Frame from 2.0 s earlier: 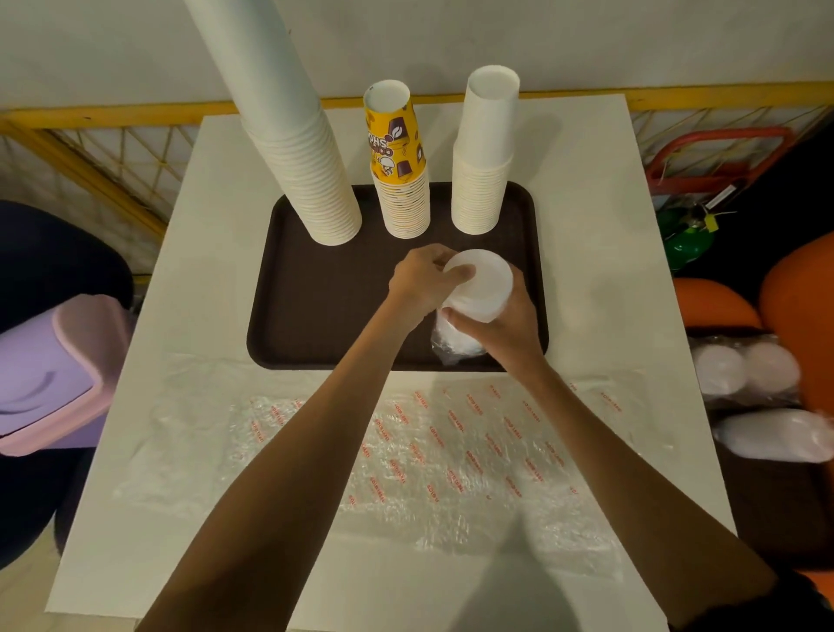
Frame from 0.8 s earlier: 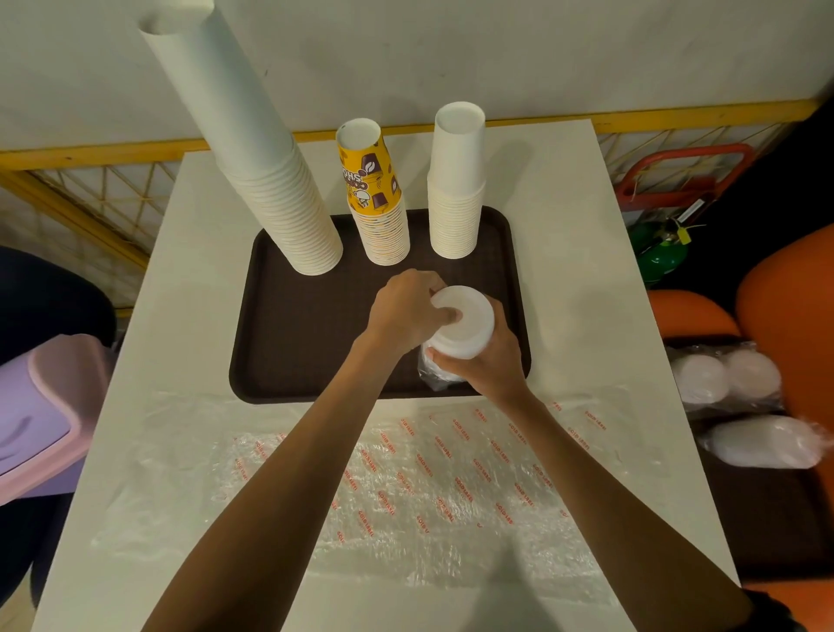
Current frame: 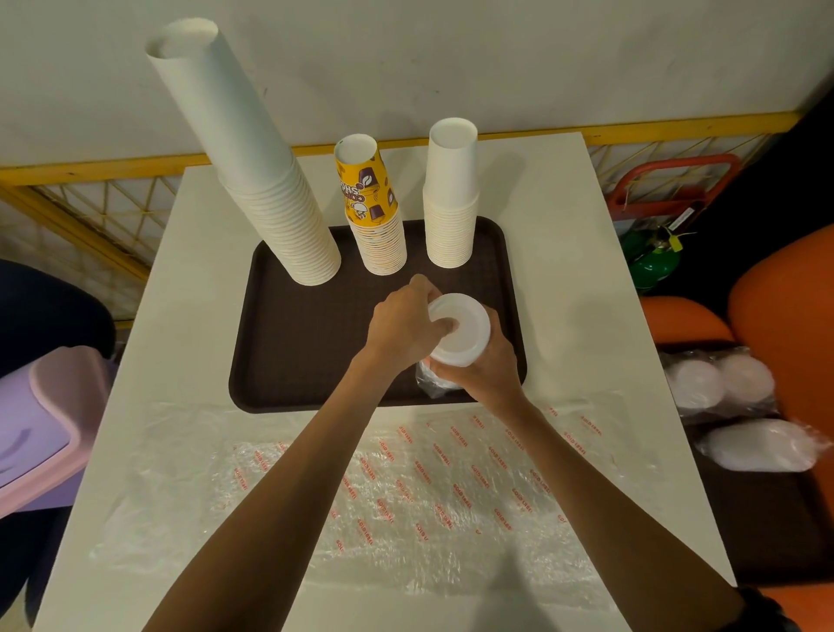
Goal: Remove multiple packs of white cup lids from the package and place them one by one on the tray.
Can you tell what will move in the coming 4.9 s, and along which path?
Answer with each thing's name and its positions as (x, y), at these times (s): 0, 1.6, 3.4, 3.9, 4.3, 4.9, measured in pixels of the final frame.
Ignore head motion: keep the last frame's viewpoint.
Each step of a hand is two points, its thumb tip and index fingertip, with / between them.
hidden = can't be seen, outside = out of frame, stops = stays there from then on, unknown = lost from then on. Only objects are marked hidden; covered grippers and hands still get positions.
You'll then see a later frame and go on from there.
white cup lid: (457, 328) (455, 312) (461, 327) (292, 342) (279, 370) (283, 364)
left hand: (453, 316)/(436, 288) (457, 299)/(432, 291) (458, 302)/(452, 296) (285, 344)/(274, 343) (266, 370)/(255, 365) (384, 292)/(372, 272)
right hand: (426, 353)/(461, 306) (425, 340)/(459, 287) unknown

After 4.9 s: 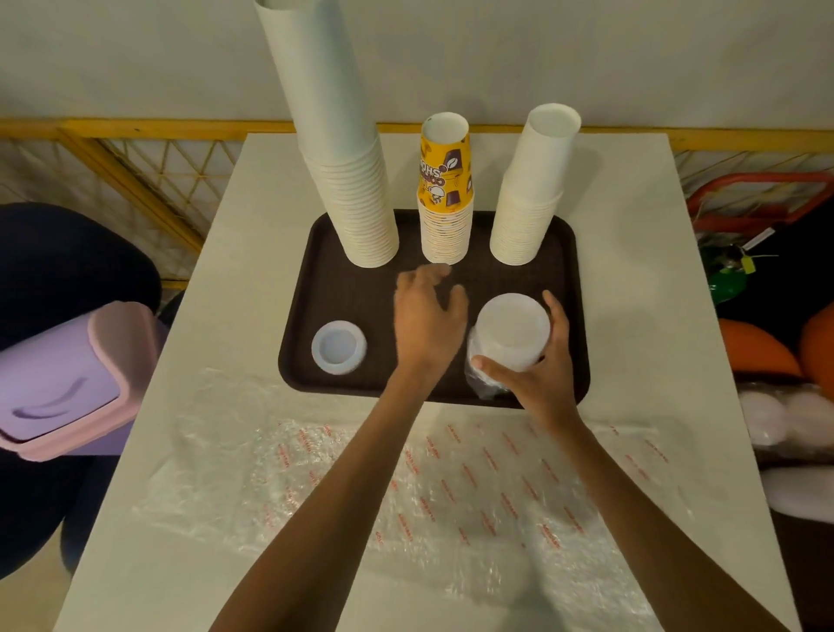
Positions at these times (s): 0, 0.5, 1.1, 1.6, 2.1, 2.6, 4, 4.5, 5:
stack of white lids in plastic sleeve: (506, 341) (503, 337) (502, 334) (497, 349) (495, 343) (488, 337) stops
white cup lid: hidden hidden (505, 307) (505, 317) (428, 281) (357, 290) (347, 296) stops
left hand: (457, 284)/(444, 262) (495, 296)/(489, 286) (508, 293)/(482, 289) (496, 300)/(487, 299) (413, 275)/(410, 277) (346, 281)/(330, 285) (370, 340)/(314, 310) (463, 276)/(460, 284) (462, 294)/(465, 308)
right hand: (470, 351)/(538, 292) (476, 341)/(517, 296) (479, 333)/(510, 286) (476, 355)/(511, 298) (470, 358)/(506, 300) (460, 351)/(499, 295) (457, 348)/(499, 296) (460, 340)/(514, 289) (460, 351)/(509, 309)

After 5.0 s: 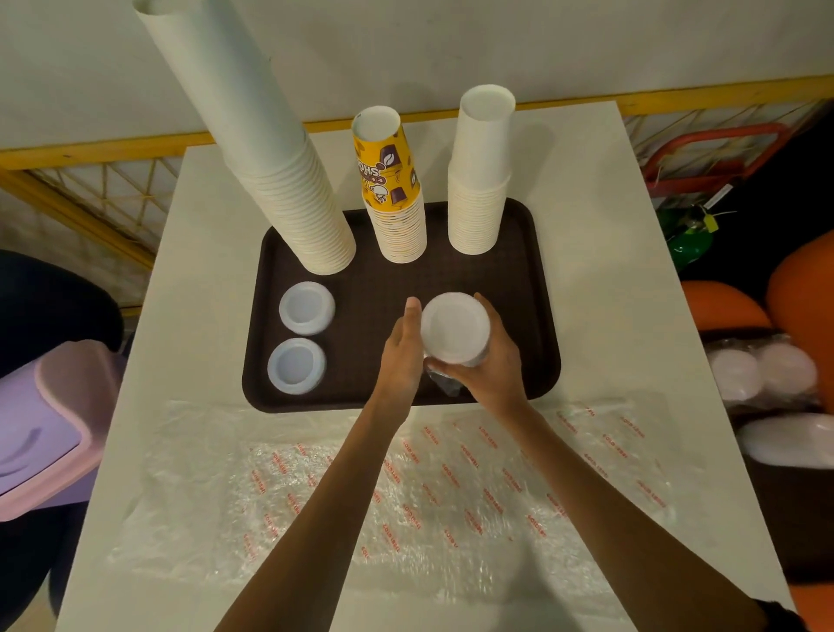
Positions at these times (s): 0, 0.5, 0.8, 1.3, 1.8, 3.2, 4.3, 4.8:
white cup lid: hidden hidden hidden (454, 329) (455, 331) (414, 275) (349, 336) (352, 337)
left hand: (417, 294)/(427, 307) (464, 316)/(434, 279) (459, 294)/(444, 272) (454, 321)/(445, 290) (456, 322)/(446, 292) (404, 269)/(400, 266) (372, 331)/(331, 302) (378, 344)/(371, 302)

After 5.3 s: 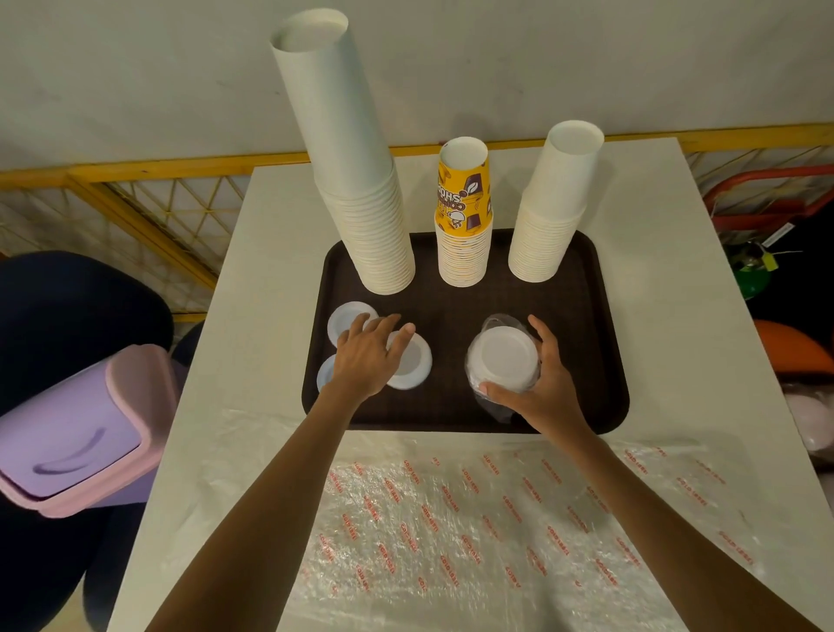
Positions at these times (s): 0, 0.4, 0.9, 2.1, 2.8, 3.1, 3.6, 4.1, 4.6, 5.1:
stack of white lids in plastic sleeve: (503, 362) (500, 362) (507, 364) (488, 457) (479, 469) (476, 479) (452, 470) (411, 423) (434, 415) (447, 400)
left hand: (412, 331)/(400, 317) (412, 313)/(401, 300) (478, 344)/(478, 340) (467, 419)/(444, 424) (414, 460)/(416, 463) (384, 459)/(395, 465) (374, 437)/(380, 463) (351, 415)/(355, 438) (423, 430)/(392, 379) (413, 397)/(394, 365)
right hand: (478, 380)/(526, 316) (470, 386)/(524, 318) (478, 378)/(521, 333) (491, 419)/(475, 425) (491, 447)/(458, 438) (500, 493)/(458, 434) (470, 480)/(434, 422) (418, 423)/(389, 388) (420, 416)/(448, 355) (437, 401)/(472, 355)

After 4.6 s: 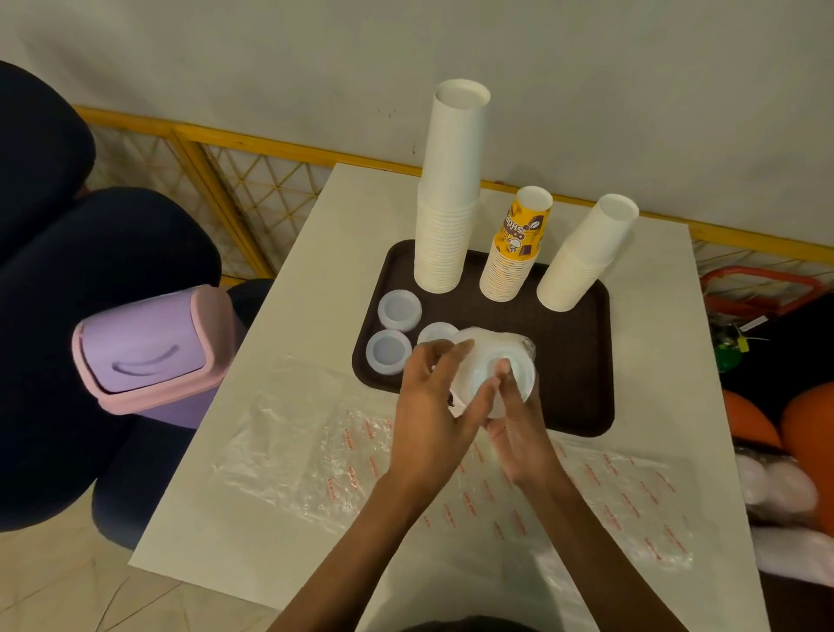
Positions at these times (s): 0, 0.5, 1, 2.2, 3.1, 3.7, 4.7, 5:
stack of white lids in plastic sleeve: (494, 371) (496, 369) (488, 377) (492, 364) (478, 351) (479, 346) (472, 362) (475, 365)
white cup lid: hidden (491, 377) (473, 361) (377, 343) (393, 345) (386, 339) stops
left hand: (494, 373)/(469, 341) (478, 358)/(465, 335) (457, 336)/(441, 329) (366, 334)/(351, 331) (383, 313)/(376, 306) (483, 349)/(464, 322) (437, 328)/(421, 315) (436, 323)/(428, 316)
right hand: (496, 362)/(497, 340) (492, 366)/(511, 346) (502, 352)/(492, 347) (499, 350)/(510, 345) (492, 335)/(483, 333) (488, 337)/(460, 334) (481, 346)/(478, 336) (478, 353)/(483, 341)

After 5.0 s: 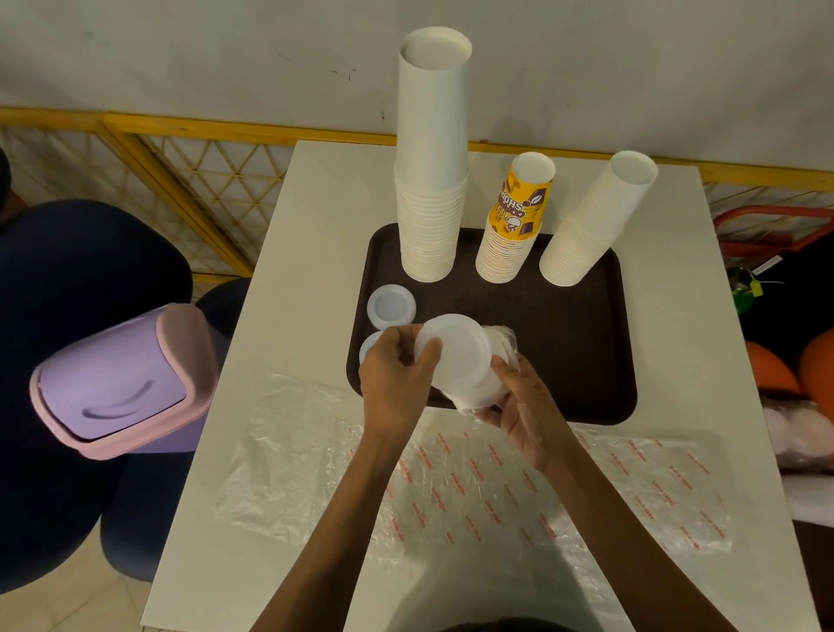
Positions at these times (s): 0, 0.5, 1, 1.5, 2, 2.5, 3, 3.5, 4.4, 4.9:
stack of white lids in plastic sleeve: (483, 371) (477, 343) (492, 339) (488, 343) (499, 363) (502, 369) (501, 370) (506, 365) (522, 364) (517, 363)
white cup lid: (452, 352) (371, 286) (391, 304) stops
white cup lid: hidden hidden hidden hidden hidden (499, 375) (491, 373) (445, 326) (442, 341) (442, 337)
left hand: (434, 335)/(424, 327) (359, 279)/(343, 282) (377, 295)/(367, 296) (415, 288)/(412, 278) (489, 369)/(467, 333) (490, 382)/(475, 347) (476, 359)/(455, 346) (423, 317)/(412, 317) (434, 321)/(422, 314) (462, 349)/(430, 307)
right hand: (486, 360)/(489, 340) (483, 337)/(484, 320) (496, 334)/(499, 318) (485, 338)/(494, 321) (500, 368)/(488, 342) (503, 376)/(496, 343) (507, 363)/(504, 348) (510, 367)/(511, 345) (522, 365)/(528, 346) (518, 363)/(524, 346)

